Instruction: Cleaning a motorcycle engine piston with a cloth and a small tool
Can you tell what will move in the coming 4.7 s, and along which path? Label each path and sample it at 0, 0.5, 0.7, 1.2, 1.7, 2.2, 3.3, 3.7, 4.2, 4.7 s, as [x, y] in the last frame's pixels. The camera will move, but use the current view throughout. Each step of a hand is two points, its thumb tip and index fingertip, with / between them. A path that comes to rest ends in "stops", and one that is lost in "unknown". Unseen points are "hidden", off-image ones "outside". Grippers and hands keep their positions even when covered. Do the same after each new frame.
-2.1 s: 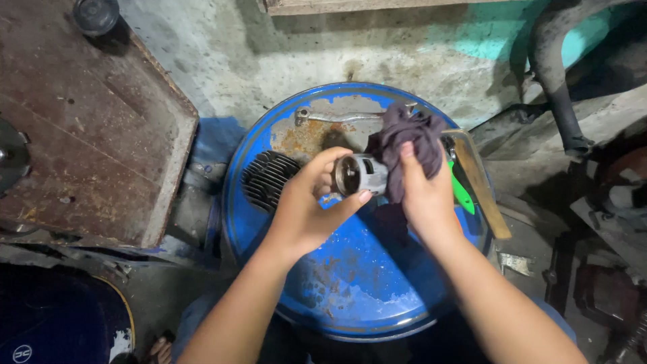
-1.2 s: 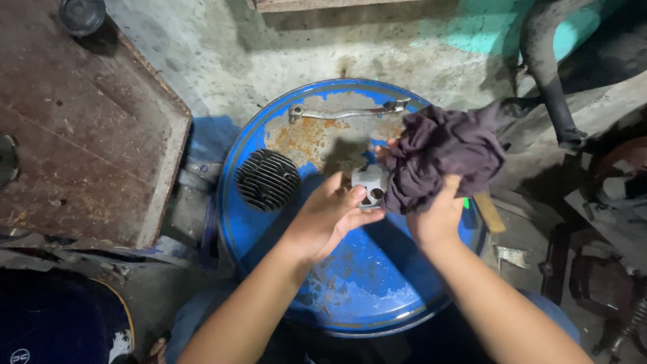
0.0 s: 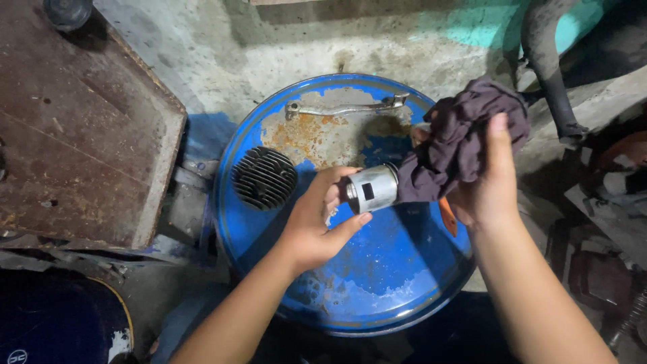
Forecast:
silver engine piston: [371, 189] [361, 181] [356, 191] [369, 200] [369, 194] [363, 191] [361, 208] [355, 199] [226, 153] [170, 154]
dark purple cloth: [461, 136] [454, 149] [405, 157] [407, 161] [410, 167] [439, 155] [398, 184] [395, 186] [386, 144] [264, 177]
left hand: [367, 218]/[352, 175] [360, 210]/[338, 172] [364, 215]/[343, 176] [370, 226]/[355, 185] [365, 223]/[351, 183] [364, 219]/[342, 180] [376, 220]/[352, 182] [373, 220]/[346, 173] [259, 171]/[201, 136] [201, 164]/[138, 147]
right hand: [498, 118]/[453, 103] [488, 133]/[458, 117] [394, 185]/[416, 146] [402, 160]/[404, 169] [432, 148]/[398, 144] [402, 163]/[408, 151] [417, 152]/[379, 153] [416, 153]/[379, 151] [379, 147]/[386, 139] [296, 206]/[268, 144]

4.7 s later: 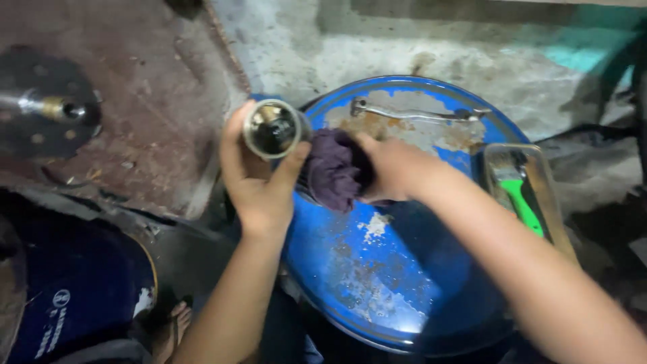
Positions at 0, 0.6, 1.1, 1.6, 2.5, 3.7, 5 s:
silver engine piston: [274, 128] [298, 148] [315, 178] [330, 178] [323, 188] [343, 202] [329, 208]
dark purple cloth: [336, 168] [353, 130] [322, 113] [322, 140] [318, 149] [320, 147] [321, 156]
left hand: [300, 145]/[246, 115] [324, 170]/[282, 125] [339, 201]/[302, 153] [354, 198]/[319, 153] [339, 207]/[322, 168] [349, 224]/[351, 179] [311, 181]/[325, 187]
right hand: [363, 205]/[346, 134] [358, 78]/[343, 76] [332, 128]/[339, 97] [378, 169]/[382, 149] [352, 190]/[342, 180] [362, 224]/[353, 218] [341, 220]/[355, 198]

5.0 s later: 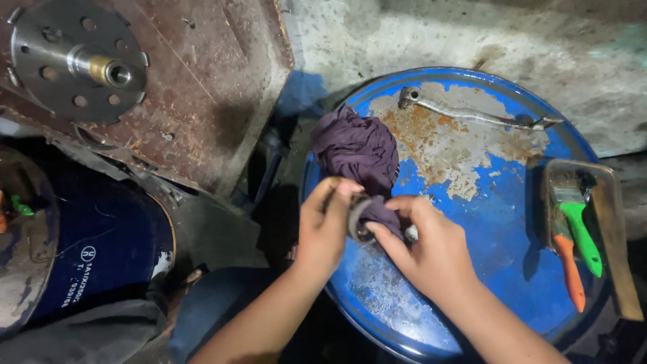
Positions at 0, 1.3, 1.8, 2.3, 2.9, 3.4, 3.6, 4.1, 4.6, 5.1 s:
silver engine piston: [363, 217] [352, 211] [353, 212] [345, 202] [352, 208] [375, 192] [378, 189] [394, 193] [379, 176] [372, 201]
dark purple cloth: [358, 159] [355, 158] [356, 157] [359, 160] [356, 157] [357, 147] [356, 144] [356, 145] [362, 153] [363, 151]
left hand: [345, 186]/[360, 193] [336, 175]/[350, 183] [341, 178]/[354, 187] [329, 168]/[342, 177] [323, 177]/[349, 184] [376, 213]/[360, 163] [384, 211]/[370, 163] [391, 219]/[387, 171] [377, 212]/[369, 165] [382, 201]/[382, 177]
right hand: [374, 232]/[391, 208] [393, 210]/[390, 200] [370, 229]/[363, 206] [405, 207]/[406, 204] [373, 224]/[367, 201] [408, 187]/[401, 176] [421, 186]/[402, 170] [401, 196]/[403, 178] [387, 209]/[402, 195] [399, 203]/[394, 185]

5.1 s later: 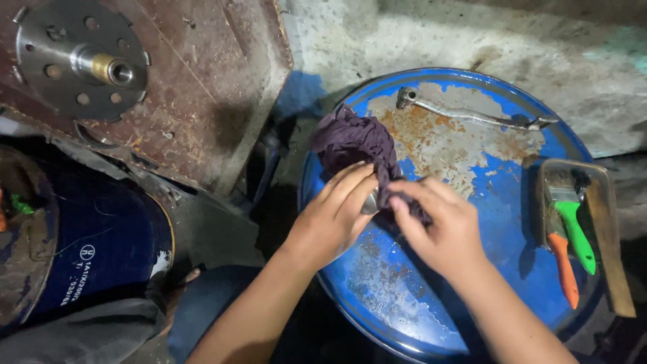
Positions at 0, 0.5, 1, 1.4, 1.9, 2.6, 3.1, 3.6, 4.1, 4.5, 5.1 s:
silver engine piston: [368, 199] [385, 198] [380, 190] [370, 185] [379, 191] [376, 189] [378, 199] [373, 201] [373, 195] [381, 194] [379, 185]
left hand: [378, 199]/[379, 175] [383, 206]/[391, 186] [385, 214]/[368, 175] [383, 204]/[359, 164] [374, 200]/[361, 174] [365, 177]/[366, 172] [356, 182]/[367, 179] [341, 177]/[363, 191] [340, 164]/[369, 188] [348, 161]/[380, 172] [341, 151]/[375, 164]
right hand: [395, 201]/[390, 184] [412, 179]/[411, 170] [417, 178]/[416, 168] [445, 190]/[448, 184] [437, 179]/[428, 173] [388, 213]/[374, 203] [388, 253]/[367, 191] [367, 258]/[359, 225] [361, 234]/[370, 191] [364, 220]/[375, 192] [369, 224]/[380, 200]

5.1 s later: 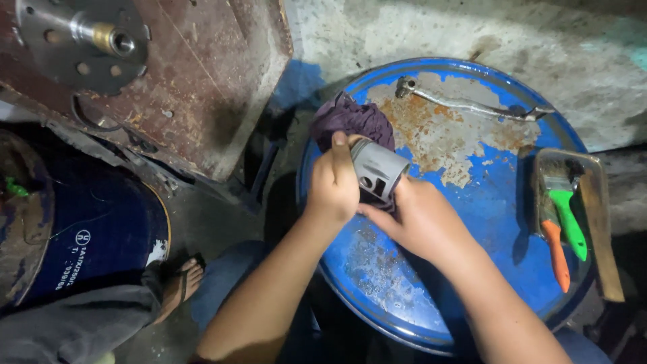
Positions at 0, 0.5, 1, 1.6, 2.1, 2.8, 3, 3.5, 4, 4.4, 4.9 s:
silver engine piston: [377, 169] [386, 163] [379, 152] [382, 143] [373, 138] [312, 110] [302, 114] [299, 126] [282, 136] [281, 129] [280, 129]
dark purple cloth: [354, 124] [353, 122] [345, 115] [343, 118] [342, 114] [381, 143] [411, 102] [360, 141] [359, 129] [347, 142] [378, 112]
left hand: [340, 134]/[373, 149] [348, 131]/[379, 142] [398, 128]/[386, 123] [391, 114]/[387, 126] [374, 109]/[373, 124] [295, 82]/[306, 87] [281, 85]/[289, 85] [280, 94]/[288, 107] [264, 104]/[274, 116] [261, 96]/[271, 109] [258, 98]/[269, 104]
right hand: [367, 208]/[378, 185] [372, 204]/[388, 178] [370, 208]/[383, 173] [369, 201]/[385, 166] [365, 206]/[378, 177] [418, 166]/[398, 117] [444, 83]/[438, 32] [382, 148]/[374, 125] [396, 95]/[392, 80] [341, 126]/[343, 94] [406, 93]/[412, 48]

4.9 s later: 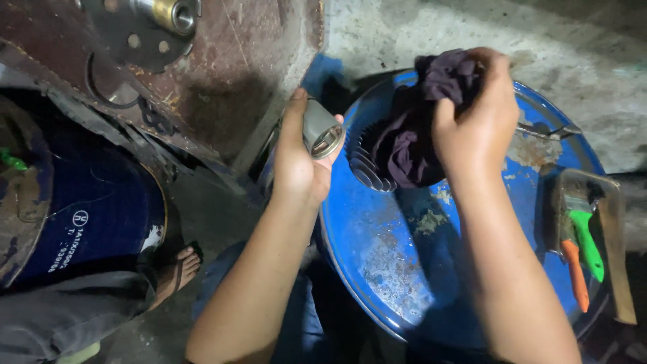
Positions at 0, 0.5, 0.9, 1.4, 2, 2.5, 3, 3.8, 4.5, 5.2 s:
silver engine piston: [317, 128] [322, 132] [328, 135] [399, 160] [436, 161] [454, 165] [453, 166] [453, 157] [434, 160] [451, 168]
dark purple cloth: [423, 121] [391, 151] [404, 146] [413, 131] [434, 137] [423, 218] [394, 138] [408, 141] [448, 176] [431, 203]
left hand: [300, 95]/[306, 101] [308, 95]/[314, 107] [315, 97]/[320, 111] [406, 126]/[395, 131] [449, 137]/[437, 129] [483, 146]/[459, 127] [482, 151]/[454, 129] [472, 141]/[443, 120] [438, 127]/[434, 138] [476, 155]/[467, 130]
right hand: [455, 105]/[470, 60] [408, 125]/[404, 109] [439, 103]/[434, 98] [406, 215]/[408, 181] [428, 203]/[421, 173] [427, 220]/[423, 188] [436, 201]/[446, 212] [441, 194]/[443, 192] [469, 177]/[480, 178] [430, 229]/[423, 177]

